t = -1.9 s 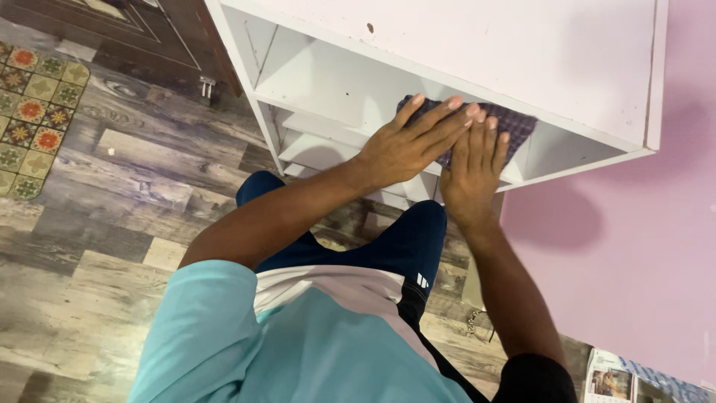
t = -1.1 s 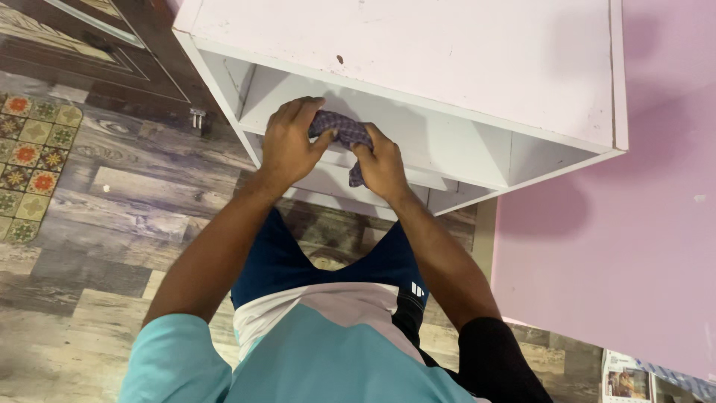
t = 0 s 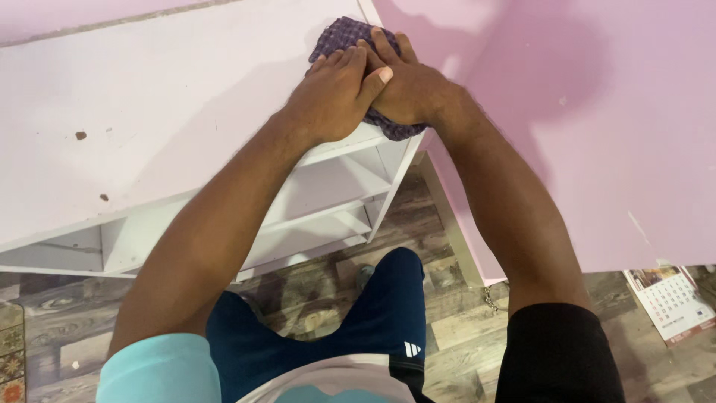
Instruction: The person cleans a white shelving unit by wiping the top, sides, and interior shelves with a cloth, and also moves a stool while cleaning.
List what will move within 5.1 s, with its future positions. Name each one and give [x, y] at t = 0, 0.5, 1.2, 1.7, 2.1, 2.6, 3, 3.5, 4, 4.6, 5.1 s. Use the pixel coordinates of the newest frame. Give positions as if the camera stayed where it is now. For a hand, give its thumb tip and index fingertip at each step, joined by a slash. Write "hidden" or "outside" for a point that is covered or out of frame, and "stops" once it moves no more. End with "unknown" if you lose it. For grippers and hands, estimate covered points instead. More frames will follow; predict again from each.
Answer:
purple checkered cloth: [364, 69] [361, 23] [398, 110] [401, 117] [398, 87] [420, 104] [405, 75] [385, 32] [421, 118] [412, 88] [449, 104]
left hand: [384, 76]/[366, 56] [392, 11]/outside [426, 107]/[401, 56] unknown
right hand: [351, 84]/[359, 43] [361, 13]/outside [389, 92]/[388, 52] [407, 92]/[391, 78] [408, 90]/[389, 83] [432, 105]/[421, 84] [423, 66]/[399, 52] [396, 44]/[374, 35] [429, 101]/[403, 93] [407, 56]/[387, 61] [452, 106]/[433, 100]

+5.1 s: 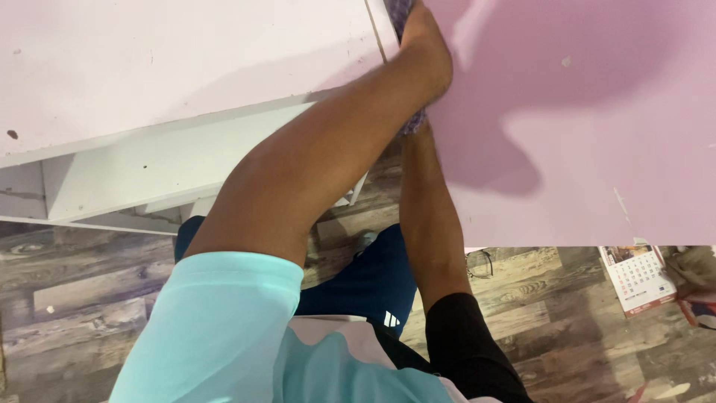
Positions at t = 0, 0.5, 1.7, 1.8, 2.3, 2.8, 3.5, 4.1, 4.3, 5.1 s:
purple checkered cloth: [407, 62] [408, 100] [194, 149] [194, 148] [183, 150] [178, 156] [74, 162] [137, 143] [201, 131] [253, 160]
left hand: [431, 75]/[424, 61] [410, 149]/[410, 130] [201, 186]/[170, 140] [202, 187]/[170, 141] [142, 163]/[139, 141] [161, 175]/[135, 142] [72, 157]/[36, 144] [139, 130]/[109, 114] [212, 126]/[176, 99] [275, 195]/[247, 147]
right hand: [412, 65]/[393, 56] [393, 129]/[377, 110] [227, 129]/[229, 103] [213, 158]/[210, 115] [234, 149]/[205, 118] [167, 178]/[159, 137] [74, 188]/[43, 142] [134, 162]/[124, 117] [200, 154]/[185, 103] [252, 176]/[257, 136]

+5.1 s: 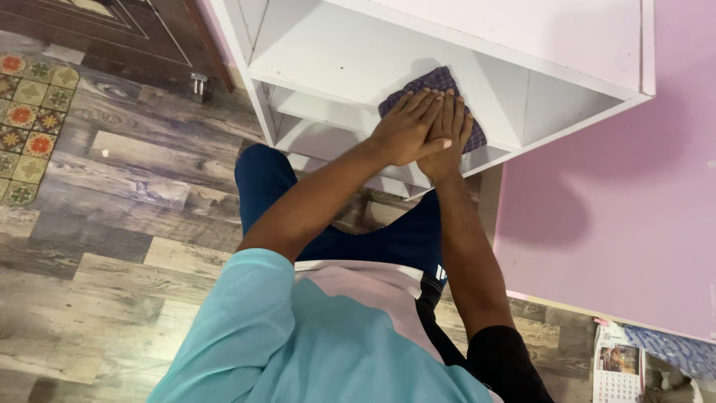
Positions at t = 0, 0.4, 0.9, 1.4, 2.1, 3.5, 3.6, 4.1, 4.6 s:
purple checkered cloth: [433, 110] [328, 83] [289, 63] [371, 93] [493, 138] [351, 100] [382, 113] [465, 142] [405, 120]
left hand: [449, 143]/[436, 97] [317, 110]/[311, 76] [267, 82]/[267, 62] [356, 107]/[364, 89] [481, 150]/[493, 125] [344, 118]/[342, 89] [373, 128]/[374, 99] [445, 156]/[463, 130] [378, 130]/[390, 111]
right hand: [418, 123]/[440, 93] [320, 97]/[322, 67] [281, 86]/[279, 52] [374, 110]/[374, 80] [481, 149]/[494, 123] [350, 127]/[350, 84] [379, 137]/[382, 95] [446, 160]/[467, 127] [390, 133]/[401, 102]

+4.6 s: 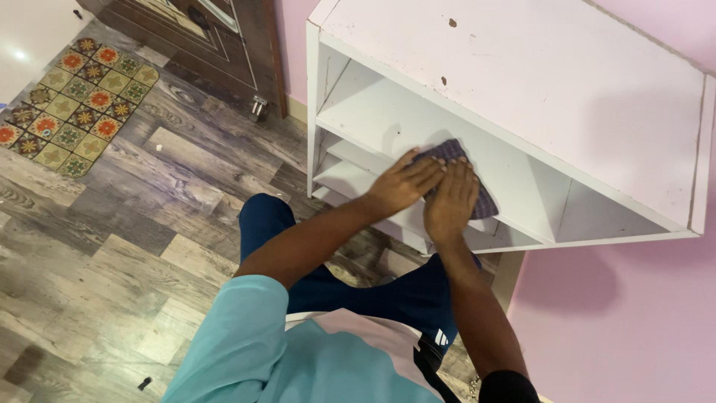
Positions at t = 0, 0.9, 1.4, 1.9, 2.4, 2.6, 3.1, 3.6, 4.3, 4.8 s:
purple checkered cloth: [453, 179] [325, 97] [324, 60] [324, 95] [325, 113] [326, 109] [286, 42] outside outside outside
left hand: [425, 181]/[441, 167] [307, 80]/[317, 62] [278, 77]/[277, 51] [291, 117]/[292, 96] [296, 136]/[297, 116] [295, 122]/[299, 108] [284, 31]/outside outside outside outside
right hand: [436, 186]/[453, 161] [325, 93]/[325, 69] [308, 72]/[285, 45] [308, 119]/[289, 95] [302, 135]/[290, 112] [302, 125]/[290, 105] [296, 32]/[282, 3] outside [361, 11]/outside outside

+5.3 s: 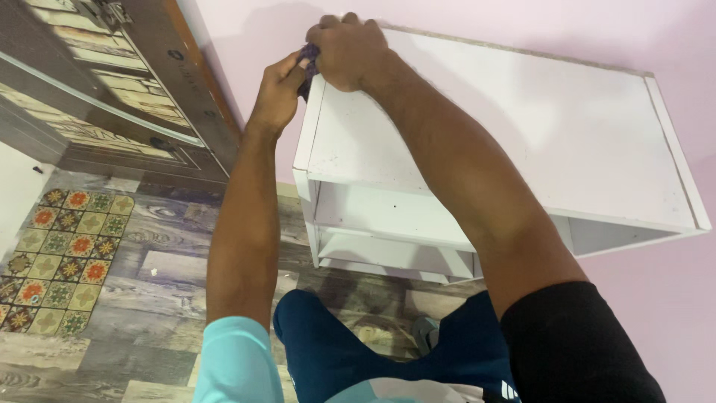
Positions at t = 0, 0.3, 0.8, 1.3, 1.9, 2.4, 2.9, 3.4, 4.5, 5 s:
purple checkered cloth: [309, 67] [312, 121] [336, 160] [548, 163] [714, 143] [708, 102] outside [685, 131] [646, 138] [685, 120]
left hand: [307, 66]/[319, 54] [290, 165]/[299, 169] [334, 172]/[331, 147] [549, 204]/[573, 163] outside/[693, 134] outside/[707, 60] outside outside/[685, 96] outside [644, 112]/[680, 87]
right hand: [317, 63]/[317, 39] [290, 165]/[296, 144] [347, 176]/[348, 153] [578, 205]/[590, 170] outside outside outside [699, 173]/[703, 151] outside/[704, 128] [702, 127]/outside

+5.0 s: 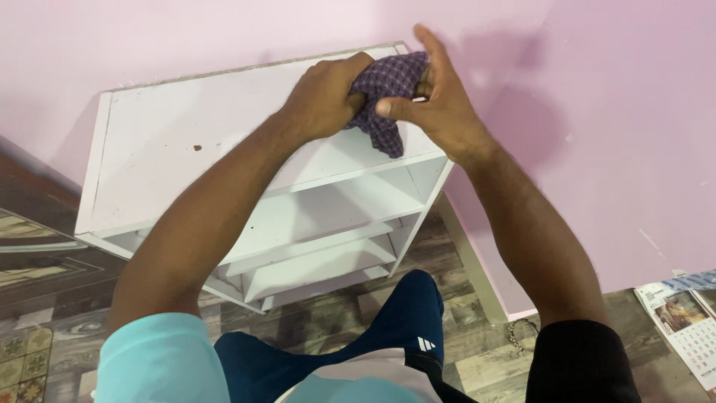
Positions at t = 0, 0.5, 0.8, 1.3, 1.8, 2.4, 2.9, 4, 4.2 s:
purple checkered cloth: [386, 95] [402, 27] [378, 118] [366, 104] [367, 66] [371, 89] [315, 154] [152, 101] [155, 96]
left hand: [360, 98]/[372, 70] [355, 22]/outside [338, 132]/[344, 116] [376, 141]/[360, 102] [379, 70]/[367, 57] [386, 103]/[367, 79] [330, 195]/[316, 152] [153, 103]/[137, 91] [154, 97]/[138, 83]
right hand: [388, 99]/[402, 58] [454, 18]/[438, 4] [430, 144]/[420, 120] [371, 138]/[372, 103] [366, 84]/[381, 51] [377, 116]/[386, 78] [332, 195]/[333, 136] [154, 120]/[159, 83] [159, 114]/[160, 79]

